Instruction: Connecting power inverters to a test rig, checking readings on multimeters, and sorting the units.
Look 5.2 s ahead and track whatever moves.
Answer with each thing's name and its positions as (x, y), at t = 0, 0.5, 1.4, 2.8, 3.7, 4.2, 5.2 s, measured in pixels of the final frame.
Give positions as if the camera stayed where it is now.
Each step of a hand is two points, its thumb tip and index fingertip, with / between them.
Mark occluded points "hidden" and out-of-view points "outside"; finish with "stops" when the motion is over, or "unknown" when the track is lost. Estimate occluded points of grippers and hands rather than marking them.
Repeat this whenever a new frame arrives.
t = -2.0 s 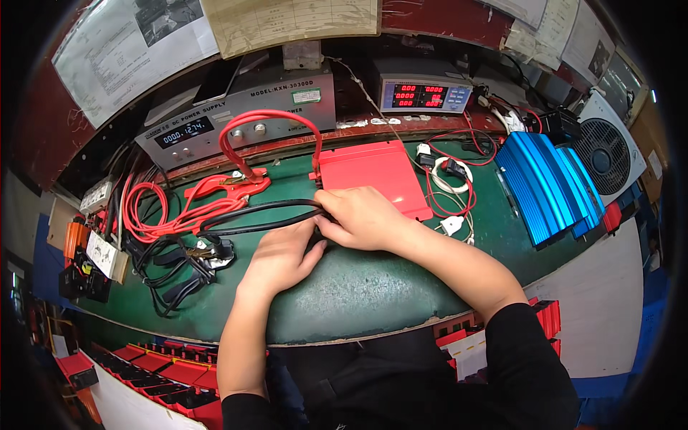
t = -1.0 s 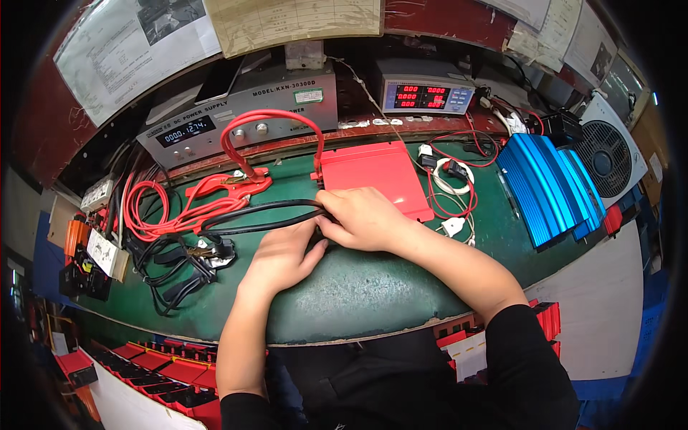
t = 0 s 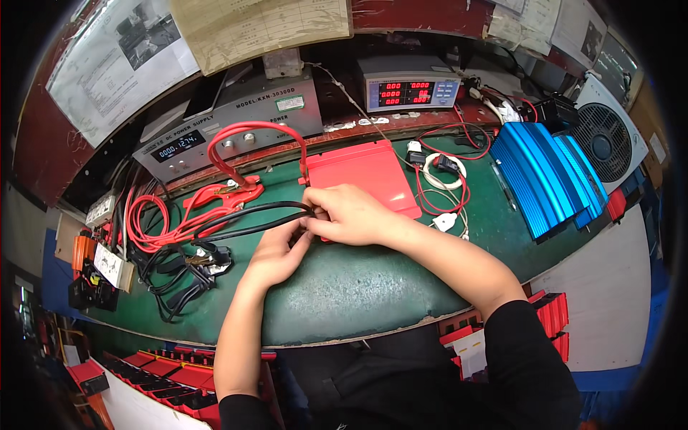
red power inverter: (360, 181) (360, 181) (360, 181) (351, 184) (343, 195) (340, 196) (335, 197)
white plug with red wires: (444, 221) (444, 221) (444, 221) (442, 223) (413, 221) (412, 220) (404, 209)
left hand: (312, 234)/(310, 226) (309, 234)/(308, 222) (318, 244)/(313, 230) (411, 227)/(407, 203) (397, 232)/(398, 187) stops
right hand: (307, 222)/(315, 209) (306, 220)/(314, 210) (305, 222)/(313, 210) (433, 217)/(445, 211) (409, 232)/(411, 212) (410, 233)/(409, 213) (399, 220)/(402, 200)

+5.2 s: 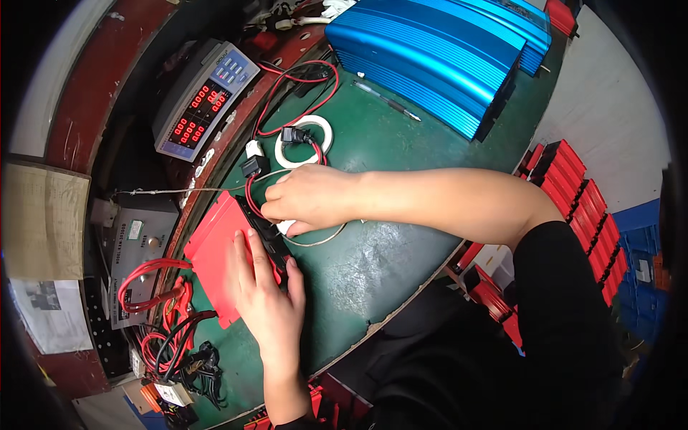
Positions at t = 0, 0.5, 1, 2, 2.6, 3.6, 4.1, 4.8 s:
thin beige USB cable: (342, 228) (342, 228) (299, 236) (276, 244) (279, 245) (287, 241) stops
left hand: (287, 262)/(251, 230) (290, 263)/(252, 232) (292, 263)/(251, 231) (292, 264)/(253, 232) (290, 252)/(258, 225) (194, 307)/(202, 299) (172, 255)/(162, 253) (177, 249)/(164, 254)
right hand: (295, 234)/(281, 215) (335, 216)/(339, 193) (313, 233)/(304, 220) (293, 247)/(289, 237) (289, 242)/(283, 231) (312, 82)/(306, 88) (314, 86)/(311, 93) (319, 83)/(316, 92)

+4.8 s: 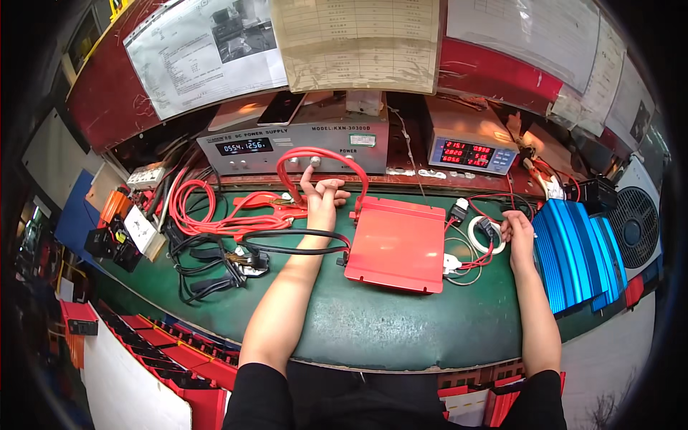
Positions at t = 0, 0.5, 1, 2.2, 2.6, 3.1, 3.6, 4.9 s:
right hand: (511, 213)/(504, 215) (507, 214)/(501, 215) (507, 215)/(501, 217) (501, 217)/(495, 219) (499, 218)/(493, 220) stops

